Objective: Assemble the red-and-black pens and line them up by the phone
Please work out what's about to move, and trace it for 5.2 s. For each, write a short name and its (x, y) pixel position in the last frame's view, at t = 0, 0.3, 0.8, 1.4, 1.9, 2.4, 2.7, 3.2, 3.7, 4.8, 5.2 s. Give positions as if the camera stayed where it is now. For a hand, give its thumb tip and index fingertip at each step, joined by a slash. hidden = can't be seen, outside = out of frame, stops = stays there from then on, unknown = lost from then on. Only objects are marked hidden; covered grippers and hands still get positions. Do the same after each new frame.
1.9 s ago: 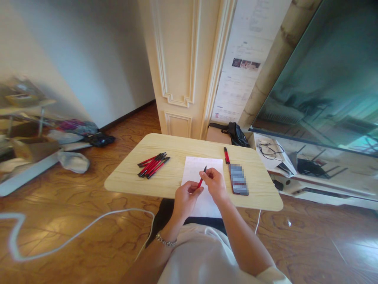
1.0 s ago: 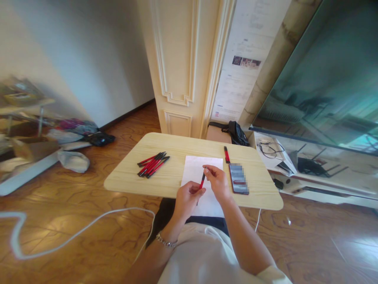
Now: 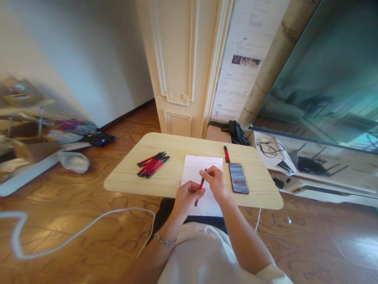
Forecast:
red-and-black pen: (201, 187) (202, 188) (201, 184) (202, 189) (201, 189) (201, 187) (200, 187) (195, 175) (221, 174) (226, 174) (228, 170)
left hand: (204, 190)/(201, 190) (204, 188)/(206, 189) (203, 190)/(202, 189) (205, 190)/(205, 190) (204, 190)/(205, 190) (203, 190)/(203, 190) (204, 188)/(203, 188) (199, 178)/(198, 175) (202, 185)/(199, 176) (198, 182)/(197, 177) (204, 180)/(207, 178)
right hand: (202, 171)/(207, 175) (209, 167)/(203, 167) (204, 170)/(205, 174) (206, 170)/(204, 172) (208, 169)/(203, 170) (205, 171)/(202, 172) (206, 169)/(201, 169) (207, 181)/(208, 179) (237, 160)/(227, 162) (238, 160)/(232, 165) (235, 155)/(229, 159)

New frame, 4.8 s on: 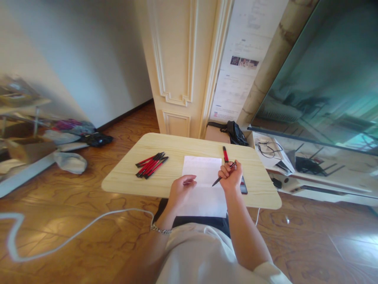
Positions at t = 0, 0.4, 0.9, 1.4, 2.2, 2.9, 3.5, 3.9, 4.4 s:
red-and-black pen: (224, 174) (226, 170) (220, 168) (220, 171) (219, 170) (225, 169) (226, 168) (218, 165) (201, 172)
left hand: (196, 183)/(196, 178) (202, 180)/(206, 179) (204, 181)/(207, 178) (204, 181)/(206, 177) (204, 181)/(206, 178) (203, 182)/(207, 179) (203, 182)/(207, 179) (211, 184)/(213, 181) (198, 171)/(201, 173)
right hand: (236, 160)/(231, 165) (234, 155)/(227, 160) (220, 162)/(217, 167) (212, 170)/(212, 171) (213, 171)/(211, 173) (237, 160)/(224, 166) (240, 160)/(226, 168) (231, 160)/(229, 161) (210, 181)/(208, 177)

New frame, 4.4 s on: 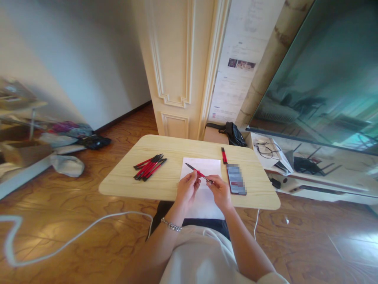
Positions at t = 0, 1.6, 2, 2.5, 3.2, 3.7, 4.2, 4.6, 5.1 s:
red-and-black pen: (200, 174) (228, 155) (227, 155) stops
red-and-black pen: (155, 170) (155, 170) (155, 170) (155, 170) (155, 170) (155, 170) (155, 168) (158, 171) (194, 180)
left hand: (197, 172)/(200, 175) (200, 180)/(200, 176) (201, 181)/(200, 177) (200, 182)/(200, 177) (186, 177)/(186, 174) (150, 173)/(151, 174) (153, 173)/(153, 175) (156, 174)/(156, 177) (194, 183)/(193, 182)
right hand: (209, 183)/(207, 179) (229, 156)/(233, 157) (227, 156)/(231, 159) (228, 157)/(229, 159) (228, 157)/(230, 159) (218, 162)/(218, 163) (208, 185)/(207, 181) (207, 183)/(205, 179) (207, 182)/(205, 178)

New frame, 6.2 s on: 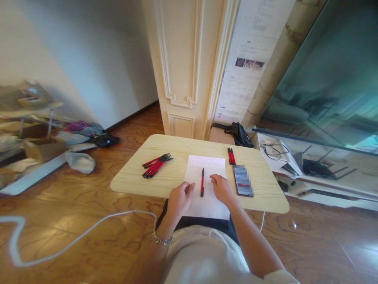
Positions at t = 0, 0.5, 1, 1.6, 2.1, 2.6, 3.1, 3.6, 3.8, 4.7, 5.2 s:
red-and-black pen: (203, 182) (201, 182) (202, 186) (201, 184) (203, 193) (202, 189) (202, 194) (203, 193) (202, 189) (204, 194) (202, 189)
left hand: (193, 186)/(191, 193) (194, 188)/(195, 189) (201, 180)/(206, 184) (207, 182)/(208, 186) (206, 183)/(206, 190) (207, 184)/(206, 185) (206, 184)/(209, 187) (206, 184)/(208, 189) (207, 184)/(206, 186) (207, 185)/(210, 190) (209, 186)/(207, 187)
right hand: (213, 178)/(210, 178) (198, 171)/(206, 171) (205, 169)/(202, 175) (207, 168)/(202, 173) (208, 169)/(202, 173) (208, 168)/(204, 170) (207, 169)/(203, 172) (208, 171)/(202, 172) (209, 169)/(203, 171) (208, 171)/(203, 174) (207, 171)/(204, 174)

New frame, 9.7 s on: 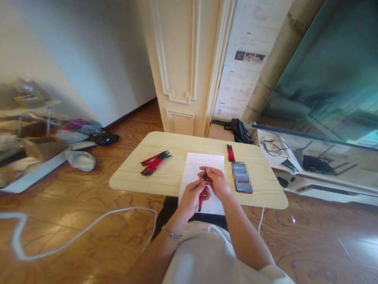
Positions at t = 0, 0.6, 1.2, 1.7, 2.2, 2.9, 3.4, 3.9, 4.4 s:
red-and-black pen: (202, 193) (200, 194) (197, 195) (192, 195) (192, 195) (195, 195) (196, 196) (194, 194) (193, 194)
black pen grip tip: (206, 175) (205, 169) (206, 157) (197, 171) (196, 173) stops
left hand: (206, 182)/(209, 185) (205, 183)/(209, 183) (202, 184)/(206, 185) (195, 183)/(200, 184) (195, 183)/(199, 184) (199, 184)/(203, 185) (200, 184)/(204, 186) (198, 184)/(202, 186) (197, 184)/(201, 184)
right hand: (208, 169)/(202, 169) (206, 167)/(204, 166) (205, 156)/(204, 156) (195, 171)/(197, 171) (198, 165)/(198, 168) (201, 171)/(200, 176) (201, 171)/(199, 175) (203, 167)/(203, 172) (203, 175)/(204, 176)

